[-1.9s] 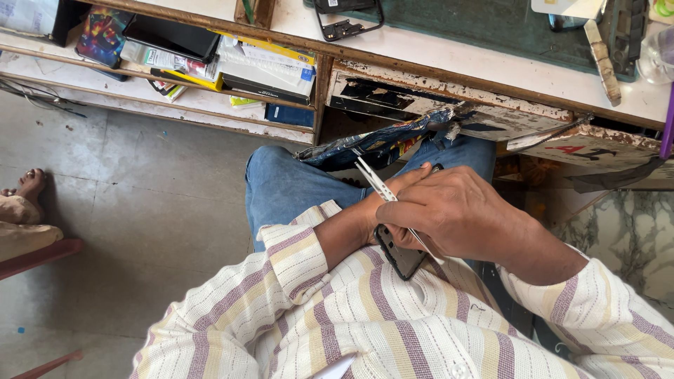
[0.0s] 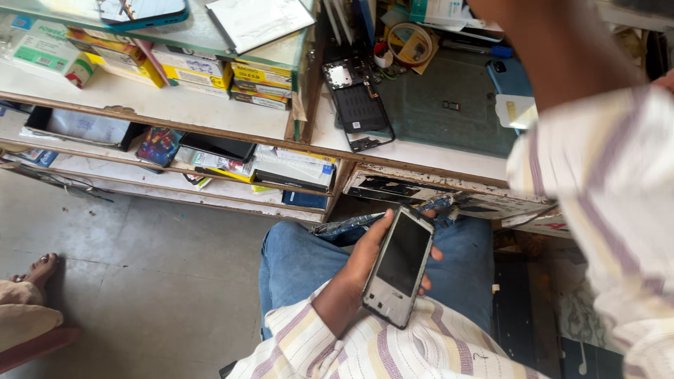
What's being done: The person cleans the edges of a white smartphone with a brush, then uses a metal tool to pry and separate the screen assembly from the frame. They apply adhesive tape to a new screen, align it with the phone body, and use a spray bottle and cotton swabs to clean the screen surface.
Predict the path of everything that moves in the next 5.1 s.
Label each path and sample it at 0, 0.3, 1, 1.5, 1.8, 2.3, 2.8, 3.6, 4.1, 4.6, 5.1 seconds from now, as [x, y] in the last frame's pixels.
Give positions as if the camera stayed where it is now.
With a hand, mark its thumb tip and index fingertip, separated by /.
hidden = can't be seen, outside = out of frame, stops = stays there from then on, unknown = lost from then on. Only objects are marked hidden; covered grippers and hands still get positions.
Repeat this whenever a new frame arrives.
opened smartphone body: [399, 265] [416, 268] [473, 279] [471, 278] [470, 279] [472, 285] [474, 280] [472, 280] [470, 280] [463, 259] [427, 219]
metal tweezers: hidden [562, 143] [519, 308] [505, 308] [505, 307] [518, 285] [512, 311] [512, 311] [512, 315] [501, 315] [449, 228]
left hand: [389, 209]/[434, 214] [403, 218]/[442, 225] [464, 237]/[495, 256] [462, 239]/[492, 257] [459, 241]/[489, 259] [460, 239]/[499, 280] [461, 241]/[491, 258] [461, 239]/[494, 251] [458, 241]/[489, 256] [444, 227]/[466, 237] [400, 195]/[435, 198]

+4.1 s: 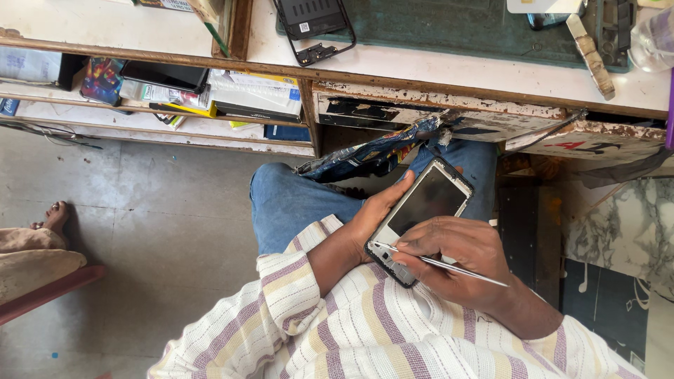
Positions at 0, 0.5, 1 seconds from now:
opened smartphone body: [420, 218] [417, 193] [367, 149]
metal tweezers: [441, 264] [434, 262] [404, 158]
left hand: [408, 173]/[446, 190] [397, 158]/[422, 168] [332, 121]/[375, 122]
right hand: [398, 263]/[403, 252] [392, 247]/[398, 237] [379, 172]/[379, 150]

